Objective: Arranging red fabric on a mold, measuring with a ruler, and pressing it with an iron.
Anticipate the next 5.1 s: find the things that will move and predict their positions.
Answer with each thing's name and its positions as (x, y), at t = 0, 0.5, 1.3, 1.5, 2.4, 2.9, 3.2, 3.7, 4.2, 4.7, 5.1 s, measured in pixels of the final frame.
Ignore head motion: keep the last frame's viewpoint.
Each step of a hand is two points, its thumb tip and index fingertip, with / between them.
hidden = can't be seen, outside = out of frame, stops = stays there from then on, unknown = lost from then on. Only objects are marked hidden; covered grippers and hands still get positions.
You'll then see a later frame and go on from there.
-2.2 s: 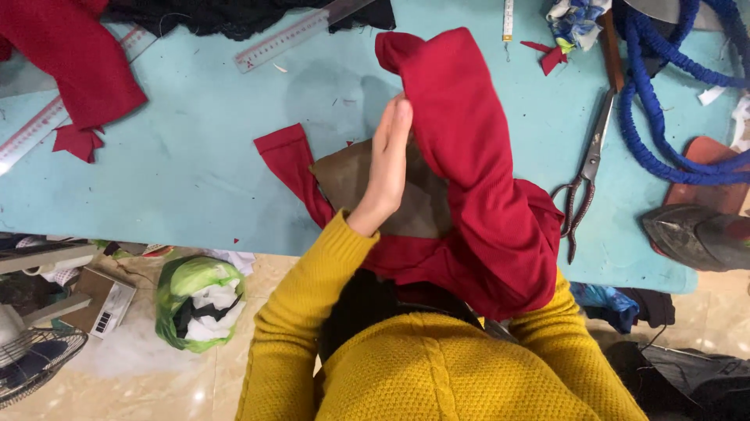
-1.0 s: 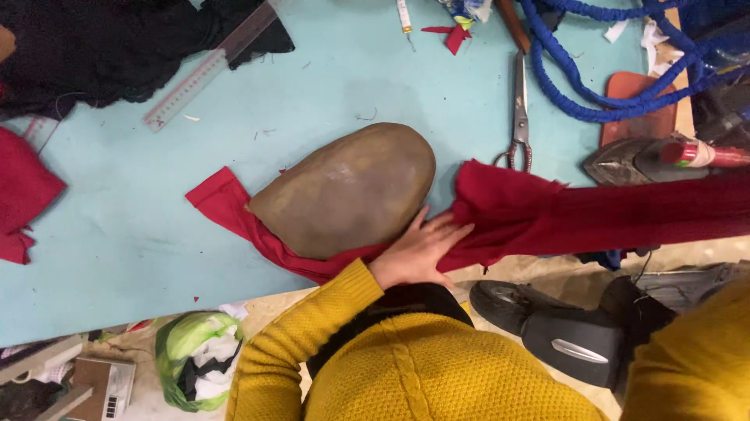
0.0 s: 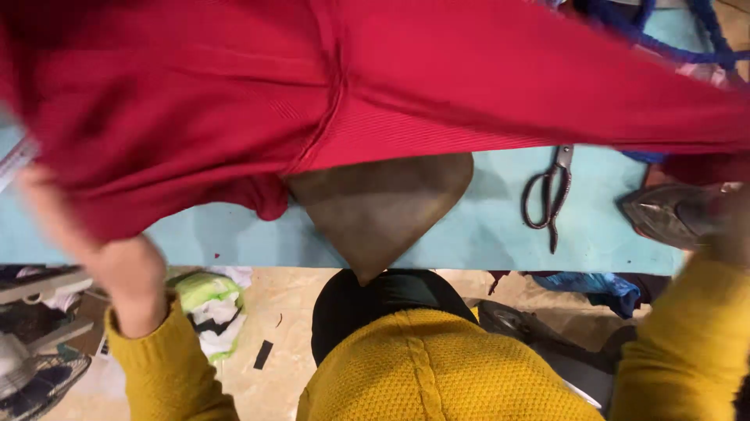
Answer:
red long-sleeved garment: (293, 94) (279, 156) (307, 160) (317, 163) (265, 190) (303, 202) (315, 198) (315, 198) (319, 196) (320, 198) (329, 196)
large tailor's scissors: (555, 181) (555, 181) (555, 181) (564, 138) (575, 113) stops
left hand: (114, 197)/(62, 167) (270, 187)/(263, 174) (342, 134)/(342, 133) (334, 123)/(332, 124) (276, 207)/(277, 200) (331, 155)/(323, 150) (352, 169)/(337, 142) (417, 257)/(430, 218) (417, 250)/(425, 216) (432, 221)/(426, 175) (455, 225)/(462, 173)
right hand: (735, 122)/(708, 104) (508, 213)/(508, 177) (564, 162)/(574, 160) (549, 142)/(569, 134) (552, 200)/(550, 202) (537, 152)/(544, 159) (542, 134)/(548, 130) (476, 157)/(482, 170) (484, 149)/(487, 140) (452, 209)/(473, 176) (452, 207)/(466, 172)

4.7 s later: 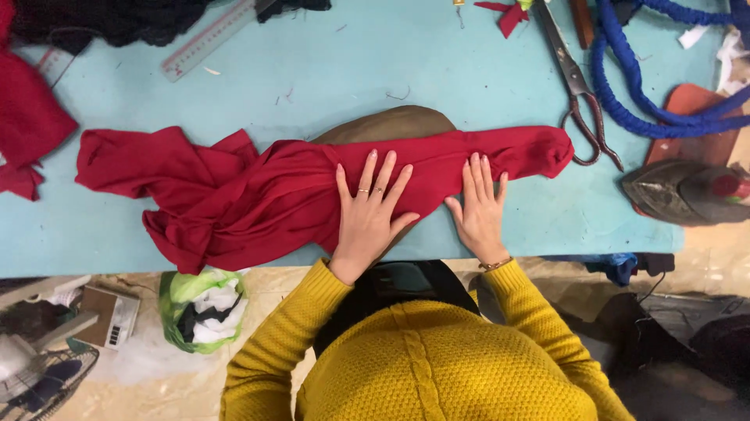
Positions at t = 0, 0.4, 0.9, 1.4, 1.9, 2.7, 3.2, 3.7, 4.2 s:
red long-sleeved garment: (302, 193) (313, 190) (310, 191) (310, 191) (305, 190) (281, 199) stops
steam iron with red handle: (694, 193) (694, 193) (694, 193) (694, 193) (662, 207) (440, 190) stops
left hand: (421, 214)/(412, 166) (447, 215)/(451, 161) (427, 223)/(394, 176) (467, 216)/(448, 172) (328, 188)/(326, 177) (307, 179)/(299, 179) stops
right hand: (443, 198)/(465, 162) (443, 197)/(457, 159) (731, 228)/outside (738, 213)/outside (670, 216)/(697, 172) (409, 206)/(441, 184) (410, 211)/(440, 188) (416, 200)/(449, 178) (414, 209)/(443, 183)

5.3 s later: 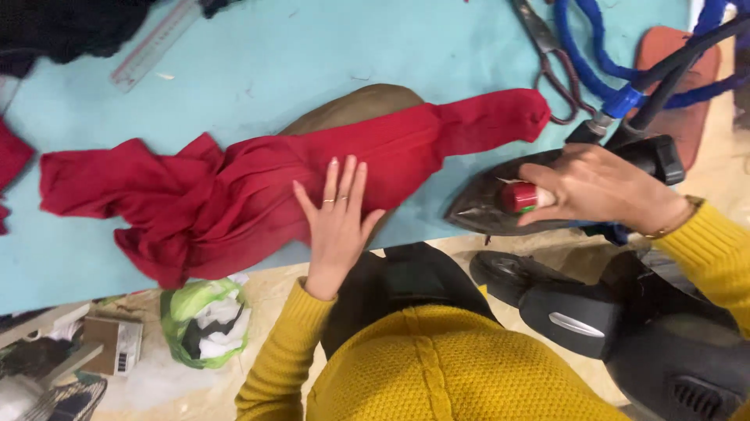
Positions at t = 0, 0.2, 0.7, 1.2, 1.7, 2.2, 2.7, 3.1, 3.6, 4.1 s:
red long-sleeved garment: (275, 193) (275, 193) (275, 193) (275, 193) (243, 207) (335, 121) (335, 122) (324, 125) (329, 122) (335, 152)
steam iron with red handle: (539, 191) (611, 186) (692, 133) (678, 131) stops
left hand: (387, 209)/(363, 164) (389, 205)/(366, 162) (389, 209)/(368, 167) (337, 236)/(334, 220) (192, 261)/(137, 271) (297, 241)/(299, 229) (290, 215)/(287, 204) (292, 253)/(281, 242) (316, 208)/(306, 203) (310, 220)/(278, 173)
right hand: (521, 221)/(535, 179) (617, 183)/(614, 173) (726, 124)/(719, 118) (488, 137)/(478, 98) (208, 213)/(184, 200) (423, 87)/(425, 36) (431, 134)/(412, 108) (404, 177)/(395, 127) (376, 191)/(375, 163) (404, 116)/(396, 125)

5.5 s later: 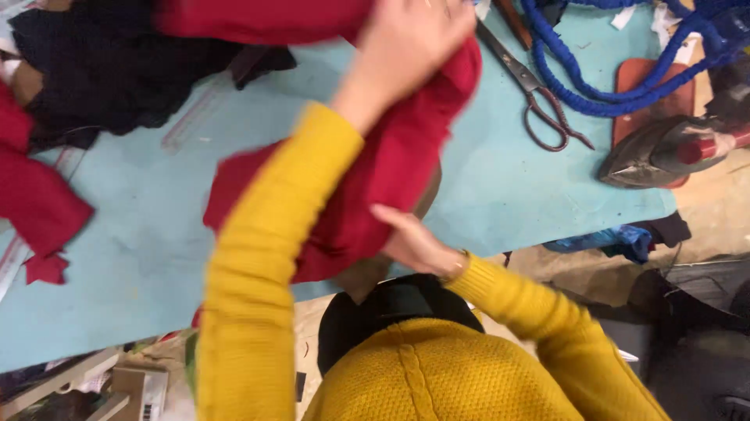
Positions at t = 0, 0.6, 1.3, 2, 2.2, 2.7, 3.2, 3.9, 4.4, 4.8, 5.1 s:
red long-sleeved garment: (369, 170) (352, 186) (346, 183) (338, 190) stops
steam iron with red handle: (668, 152) (668, 152) (668, 152) (668, 152) (668, 152) (668, 152) (668, 152) (668, 152) (668, 149) (669, 147) (682, 140)
right hand: (368, 215)/(350, 215) (442, 187)/(466, 161) (464, 168)/(466, 154) (443, 165)/(451, 154) (442, 173)/(444, 177) (425, 178)/(426, 149) (455, 180)/(447, 154) (659, 168)/(697, 105) (676, 160)/(683, 141) (661, 165)/(673, 110) (554, 135)/(558, 108)

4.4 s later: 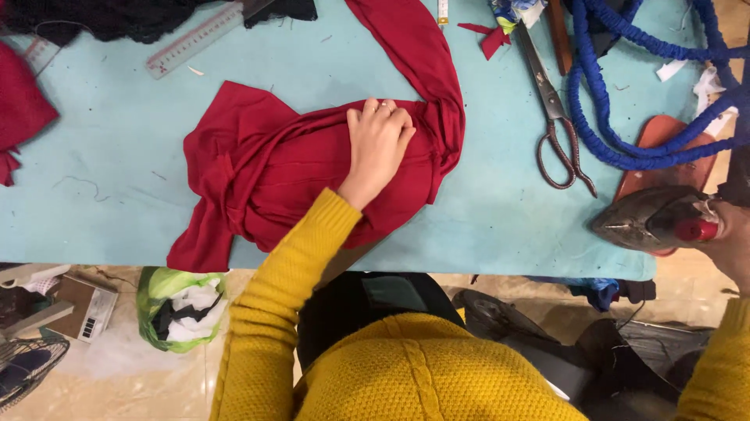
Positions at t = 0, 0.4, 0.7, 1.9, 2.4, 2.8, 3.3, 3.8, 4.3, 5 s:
steam iron with red handle: (668, 220) (671, 221) (688, 220) (646, 229) (479, 201) (407, 193) (488, 199) (501, 209) (436, 197) (472, 208)
left hand: (411, 125)/(404, 129) (424, 98)/(420, 95) (435, 122)/(426, 126) (377, 216)/(344, 171) (348, 220)/(327, 179) (331, 226)/(313, 186) (331, 226)/(314, 187) (330, 225)/(316, 189) (329, 227)/(311, 188) (334, 214)/(305, 184)
right hand: (673, 233)/(686, 216) (657, 235)/(688, 185) (564, 176)/(577, 149) (649, 240)/(675, 194) (475, 201)/(496, 173) (388, 195)/(412, 173) (478, 191)/(508, 177) (490, 201)/(524, 187) (415, 201)/(447, 184) (455, 216)/(487, 192)

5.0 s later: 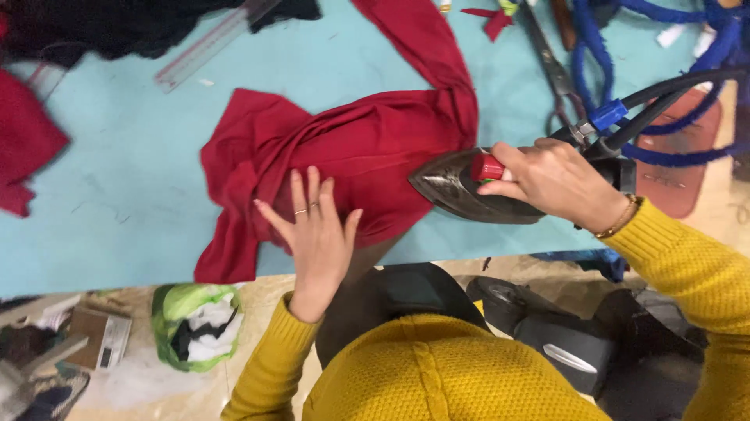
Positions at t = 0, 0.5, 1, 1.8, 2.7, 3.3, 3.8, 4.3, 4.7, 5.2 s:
red long-sleeved garment: (340, 164) (340, 164) (340, 164) (348, 145) (372, 159) (358, 164) stops
steam iron with red handle: (502, 185) (667, 208) (699, 182) (683, 184) (683, 184) (683, 184) (683, 184) (680, 186) (654, 197) (483, 169)
left hand: (360, 208)/(329, 181) (401, 239)/(409, 199) (372, 243)/(365, 218) (246, 192)/(248, 182) (348, 87)/(337, 58) (411, 215)/(420, 157) (417, 229)/(414, 177) (416, 226)/(411, 200) (417, 229)/(411, 207) (414, 226)/(403, 209)
right hand: (483, 196)/(513, 168) (675, 204)/(684, 187) (662, 200)/(697, 162) (509, 145)/(509, 145) (489, 133)/(481, 127) (497, 133)/(494, 116) (527, 184)/(542, 152) (693, 182)/(703, 173) (659, 201)/(676, 160) (474, 173)/(497, 150)

